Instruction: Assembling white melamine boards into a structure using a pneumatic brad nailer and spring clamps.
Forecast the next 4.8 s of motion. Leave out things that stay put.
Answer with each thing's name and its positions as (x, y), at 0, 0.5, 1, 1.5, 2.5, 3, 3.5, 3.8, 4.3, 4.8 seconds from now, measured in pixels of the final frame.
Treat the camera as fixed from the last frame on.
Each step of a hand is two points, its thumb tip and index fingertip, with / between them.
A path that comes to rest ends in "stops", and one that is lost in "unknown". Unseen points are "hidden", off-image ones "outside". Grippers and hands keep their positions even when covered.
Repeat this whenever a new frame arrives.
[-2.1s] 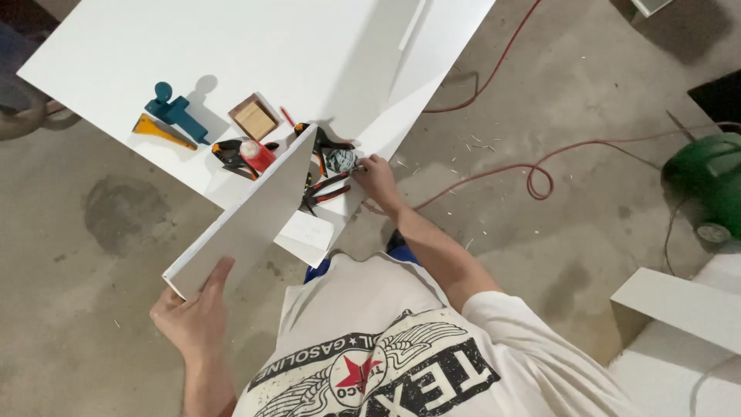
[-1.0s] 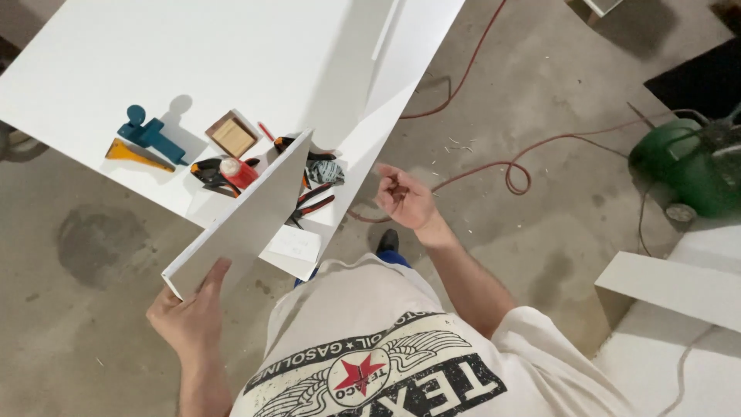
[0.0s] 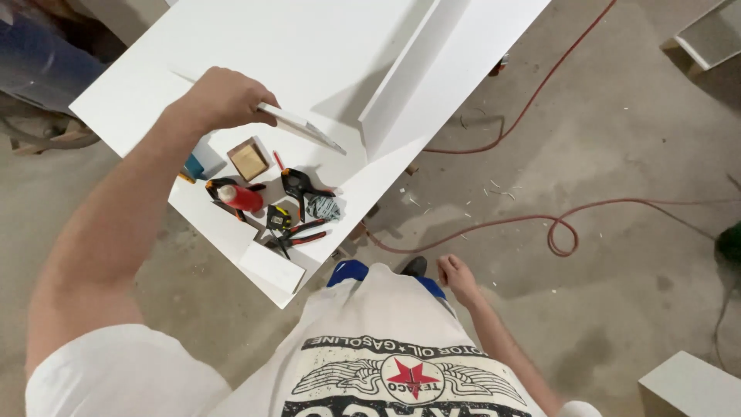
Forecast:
short white melamine board: (262, 111) (288, 106) (301, 101) (304, 104) (291, 92) (291, 92) (293, 95) stops
left hand: (273, 123)/(271, 114) (298, 108)/(292, 102) (308, 107)/(299, 104) (317, 118)/(327, 103) (340, 111)/(341, 111) (345, 113)/(345, 111) (345, 115)/(346, 114) (347, 117)/(349, 116) stops
right hand: (441, 258)/(443, 270) (447, 255)/(444, 254) (438, 231)/(443, 253) (412, 217)/(411, 229) (363, 166)/(368, 167) stops

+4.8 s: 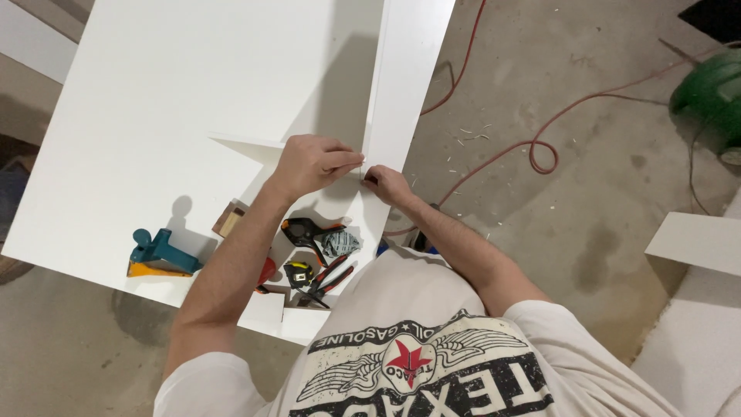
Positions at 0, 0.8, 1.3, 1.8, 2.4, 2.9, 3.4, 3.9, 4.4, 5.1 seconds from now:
small thin white strip: hidden hidden hidden hidden hidden (346, 222) (355, 215) (368, 208) stops
left hand: (356, 160)/(360, 162) (357, 160)/(359, 163) (357, 159)/(362, 158) (362, 167)/(364, 150) (310, 142)/(313, 145) (326, 226)/(327, 226) (354, 221)/(354, 213) (369, 215)/(364, 204) stops
right hand: (363, 182)/(365, 178) (363, 182)/(365, 178) (363, 182)/(366, 178) (373, 185)/(374, 181) (393, 200)/(391, 199) (349, 221)/(351, 219) (358, 215)/(357, 217) (371, 206)/(372, 203) stops

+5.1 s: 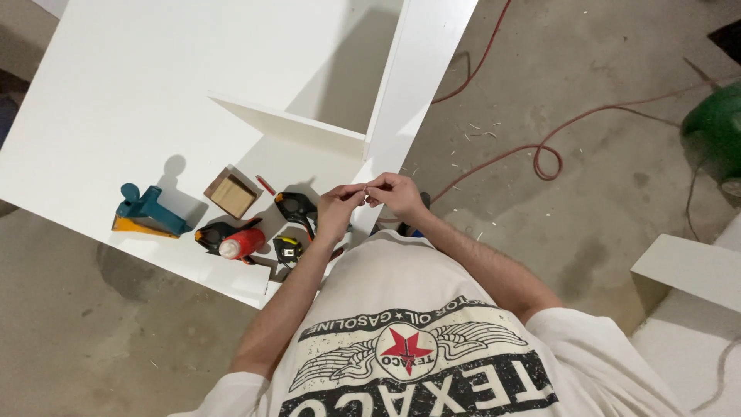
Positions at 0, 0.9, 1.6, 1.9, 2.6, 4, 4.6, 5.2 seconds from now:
small thin white strip: (366, 192) hidden hidden hidden hidden (408, 165) hidden hidden
left hand: (365, 195)/(364, 185) (373, 132)/(361, 133) (372, 127)/(363, 134) (373, 127)/(362, 134) (385, 152)/(362, 116) (344, 139)/(346, 113) (333, 112)/(326, 110) unknown
right hand: (370, 191)/(368, 186) (376, 161)/(378, 162) (368, 160)/(374, 163) (369, 157)/(374, 162) (377, 156)/(381, 159) (411, 170)/(410, 170) (459, 112)/(454, 118) outside

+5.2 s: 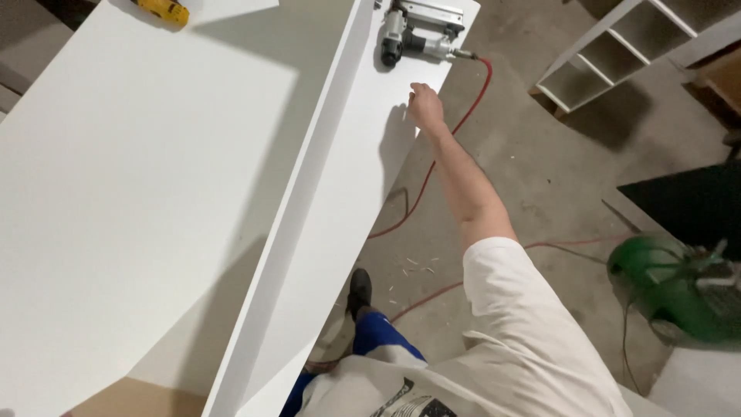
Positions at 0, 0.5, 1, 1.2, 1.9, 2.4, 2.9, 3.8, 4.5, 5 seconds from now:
short white melamine board: (133, 401) (133, 401) (133, 401) (133, 401) outside (99, 416) outside outside outside outside
silver and black pneumatic brad nailer: (415, 32) (410, 25) (474, 173) (432, 349) outside outside outside outside outside outside
right hand: (413, 96)/(412, 86) (429, 48)/(421, 45) (463, 196)/(477, 186) (434, 333)/(438, 349) outside outside outside outside outside outside

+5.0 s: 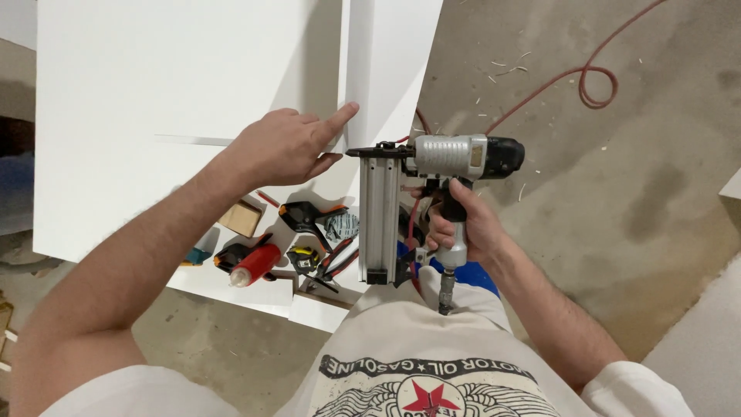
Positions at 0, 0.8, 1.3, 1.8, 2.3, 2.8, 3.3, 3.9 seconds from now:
silver and black pneumatic brad nailer: (426, 183) (426, 181) (426, 180) (427, 177) (426, 177) (439, 183) (563, 161) (499, 50)
left hand: (334, 156)/(354, 104) (335, 155)/(356, 105) (337, 156)/(357, 104) (349, 179)/(356, 103) (350, 180)/(356, 102) (348, 183)/(353, 102) (333, 195)/(311, 104) (338, 201)/(335, 205)
right hand: (460, 169)/(454, 229) (452, 169)/(451, 225) (449, 171)/(451, 226) (446, 167)/(451, 221) (446, 168)/(449, 222) (465, 172)/(455, 224) (550, 164)/(542, 207) (486, 71)/(479, 78)

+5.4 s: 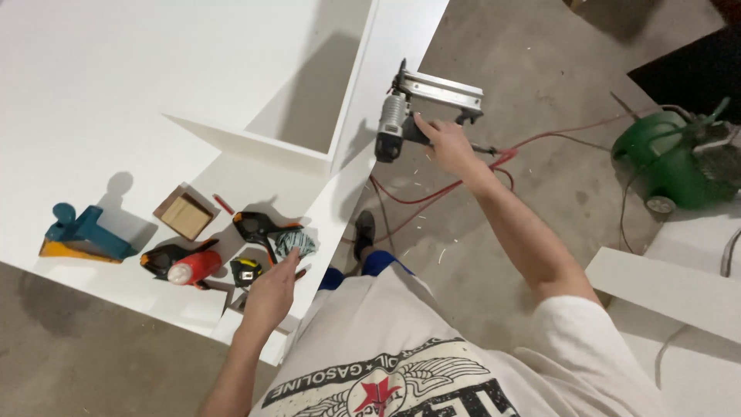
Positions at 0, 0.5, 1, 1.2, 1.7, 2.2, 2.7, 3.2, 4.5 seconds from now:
silver and black pneumatic brad nailer: (419, 111) (401, 61) (401, 48) (401, 50) (397, 49) (392, 49) (394, 66) (394, 66) hidden
left hand: (291, 273)/(295, 249) (302, 252)/(302, 254) (312, 239)/(309, 239) (308, 238)/(308, 237) (306, 240)/(302, 238) (305, 234)/(300, 232) (291, 245)/(289, 249) (188, 158)/(184, 148) (193, 145)/(206, 134)
right hand: (427, 146)/(416, 115) (410, 92)/(397, 64) (407, 81)/(399, 51) (406, 81)/(403, 53) (404, 78)/(398, 55) (400, 84)/(396, 56) (385, 89)/(386, 79) (318, 190)/(328, 189) (323, 188)/(332, 191)

